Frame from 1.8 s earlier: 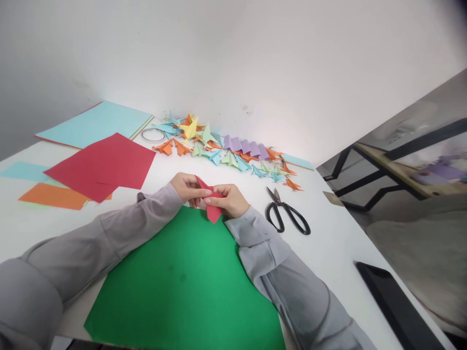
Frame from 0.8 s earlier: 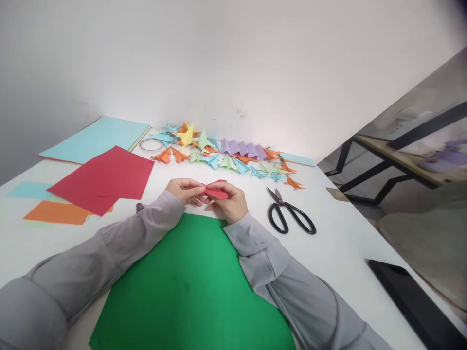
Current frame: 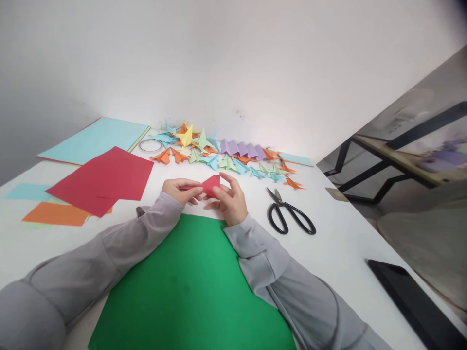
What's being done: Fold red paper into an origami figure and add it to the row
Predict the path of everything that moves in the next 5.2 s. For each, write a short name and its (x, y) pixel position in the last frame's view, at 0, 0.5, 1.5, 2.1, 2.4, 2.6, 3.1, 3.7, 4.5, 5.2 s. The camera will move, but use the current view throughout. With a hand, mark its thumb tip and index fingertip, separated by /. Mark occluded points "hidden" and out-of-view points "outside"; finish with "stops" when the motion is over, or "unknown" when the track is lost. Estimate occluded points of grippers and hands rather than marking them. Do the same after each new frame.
folded red paper origami figure: (212, 186) (215, 191) (215, 189) (214, 189) (214, 189) (214, 189) (213, 188) (213, 191) (215, 192) (220, 192)
left hand: (206, 187)/(202, 183) (213, 199)/(206, 189) (211, 197)/(206, 198) (211, 197)/(205, 195) (211, 200)/(202, 194) (211, 201)/(201, 195) (212, 198)/(201, 198) (211, 196)/(201, 196) (212, 204)/(205, 201) (212, 197)/(205, 199)
right hand: (213, 187)/(220, 174) (209, 188)/(210, 190) (205, 193)/(207, 195) (207, 191)/(206, 195) (207, 190)/(206, 197) (204, 194)/(206, 197) (207, 191)/(207, 198) (221, 180)/(211, 195) (204, 195)/(206, 199) (206, 194)/(208, 199)

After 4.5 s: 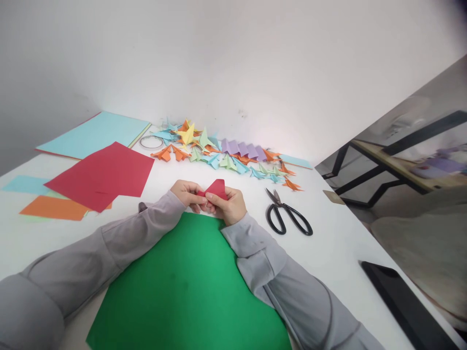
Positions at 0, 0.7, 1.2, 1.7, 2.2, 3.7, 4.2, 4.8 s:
folded red paper origami figure: (215, 191) (221, 191) (217, 189) (217, 188) (221, 189) (204, 200) (200, 215) (199, 185)
left hand: (212, 202)/(206, 200) (213, 196)/(205, 198) (211, 189)/(201, 193) (208, 182)/(200, 190) (208, 187)/(202, 188) (201, 187)/(200, 172) (208, 202)/(205, 179) (208, 191)/(205, 188)
right hand: (205, 193)/(206, 197) (207, 192)/(208, 198) (221, 180)/(210, 195) (223, 179)/(210, 190) (210, 189)/(211, 190) (219, 188)/(212, 182) (203, 194)/(203, 193) (214, 186)/(219, 187)

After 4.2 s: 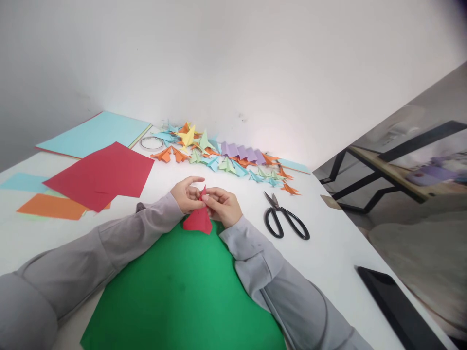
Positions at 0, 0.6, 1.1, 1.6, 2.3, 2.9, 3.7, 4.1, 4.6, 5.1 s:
folded red paper origami figure: (199, 217) (199, 186) (198, 189) (197, 188) (197, 190) (196, 187) (195, 191) stops
left hand: (207, 204)/(205, 181) (208, 192)/(204, 190) (207, 194)/(203, 195) (209, 195)/(204, 195) (210, 193)/(206, 189) (210, 194)/(207, 188) (205, 192)/(203, 189) (205, 192)/(203, 189) (203, 192)/(204, 189) (209, 198)/(208, 192)
right hand: (203, 196)/(202, 194) (213, 188)/(218, 189) (207, 197)/(208, 191) (209, 196)/(208, 188) (210, 196)/(209, 190) (209, 196)/(211, 193) (220, 193)/(207, 190) (214, 195)/(207, 190) (221, 190)/(209, 190) (207, 198)/(206, 195)

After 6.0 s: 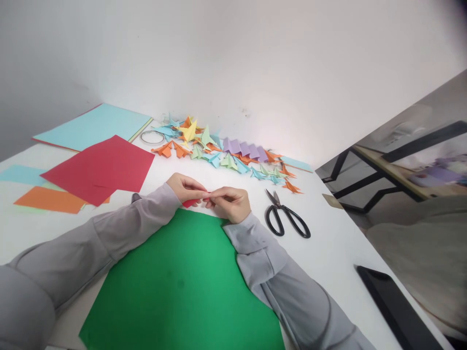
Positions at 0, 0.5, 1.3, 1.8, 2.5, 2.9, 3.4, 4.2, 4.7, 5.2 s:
folded red paper origami figure: (195, 198) (195, 193) (202, 193) stops
right hand: (210, 197)/(208, 197) (209, 197)/(205, 197) (203, 198)/(204, 195) (205, 195)/(206, 193) (207, 193)/(206, 192) (205, 194)/(203, 192) (206, 194)/(204, 194) (211, 190)/(213, 188) stops

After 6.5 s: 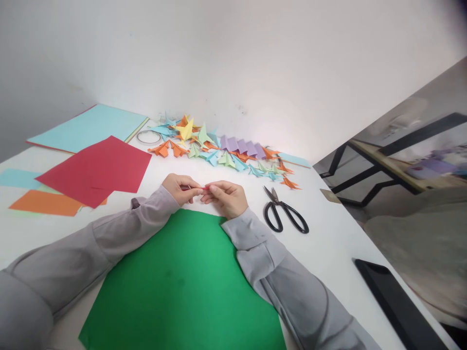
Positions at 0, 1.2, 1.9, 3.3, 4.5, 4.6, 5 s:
folded red paper origami figure: (198, 189) (198, 191) (199, 191) (207, 206) (208, 211) stops
left hand: (204, 191)/(203, 190) (206, 195)/(205, 194) (207, 194)/(205, 193) (207, 188)/(201, 189) (204, 182)/(201, 189) (204, 180)/(201, 189) (204, 185)/(204, 185)
right hand: (210, 187)/(207, 188) (204, 195)/(206, 193) (206, 192)/(207, 192) (201, 194)/(197, 200) (197, 197)/(200, 203) (196, 196)/(200, 202) (200, 193)/(202, 200)

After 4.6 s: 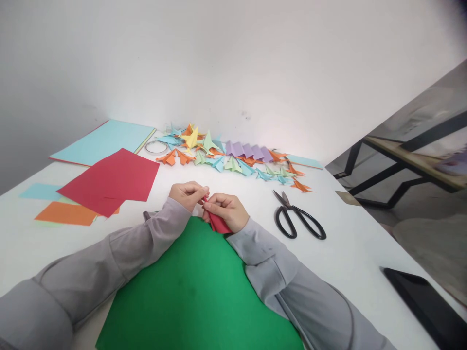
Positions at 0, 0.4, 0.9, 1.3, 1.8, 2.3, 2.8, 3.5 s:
folded red paper origami figure: (217, 218) (218, 217) (219, 217) (217, 216) (214, 217) (212, 220) (214, 216) (198, 212)
left hand: (211, 187)/(208, 196) (211, 192)/(211, 192) (211, 193)/(211, 192) (211, 191)/(211, 192) (213, 192)/(213, 193) (212, 192)/(211, 196) (213, 194)/(215, 193) (217, 193)/(211, 207)
right hand: (204, 204)/(208, 210) (208, 201)/(210, 207) (210, 202)/(211, 207) (208, 201)/(210, 207) (205, 204)/(208, 209) (197, 209)/(205, 209) (204, 201)/(208, 207) (214, 194)/(214, 193)

